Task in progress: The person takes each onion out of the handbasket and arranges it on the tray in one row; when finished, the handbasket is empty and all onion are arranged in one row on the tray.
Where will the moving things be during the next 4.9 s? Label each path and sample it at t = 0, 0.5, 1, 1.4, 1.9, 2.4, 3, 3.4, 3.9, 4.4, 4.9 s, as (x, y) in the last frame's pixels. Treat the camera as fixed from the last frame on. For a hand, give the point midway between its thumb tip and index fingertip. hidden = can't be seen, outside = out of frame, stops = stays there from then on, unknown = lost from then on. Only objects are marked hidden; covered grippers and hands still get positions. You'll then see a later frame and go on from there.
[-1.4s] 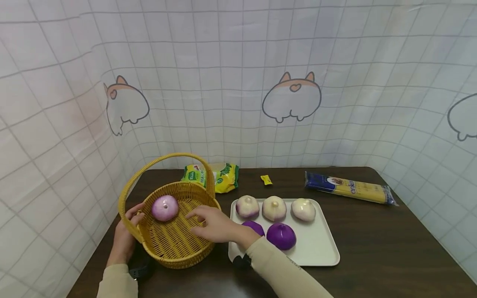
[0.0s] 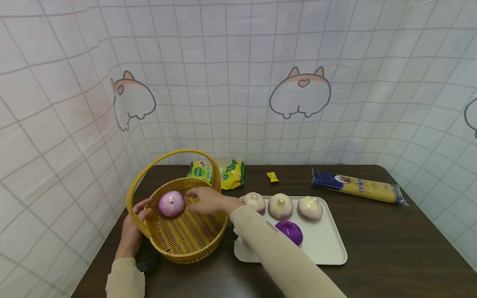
purple onion: (171, 204) (171, 204) (171, 205) (170, 205) (169, 205) (164, 213) (163, 221) (165, 231) (165, 233) (170, 228) (180, 214)
right hand: (188, 199) (181, 198) (178, 197) (174, 197) (172, 205) (170, 212) (164, 220) (164, 228) (168, 231) (169, 226) (179, 213)

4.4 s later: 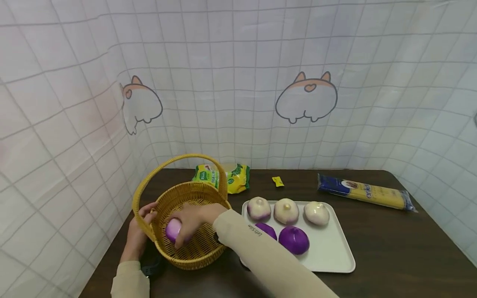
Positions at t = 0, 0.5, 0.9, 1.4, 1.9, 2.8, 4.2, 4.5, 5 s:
purple onion: (176, 231) (186, 218) (197, 213) (217, 213) (252, 210) (304, 213) (332, 234) (330, 237) (327, 240)
right hand: (175, 230) (184, 217) (193, 210) (213, 210) (248, 207) (300, 208) (329, 228) (328, 231) (324, 234)

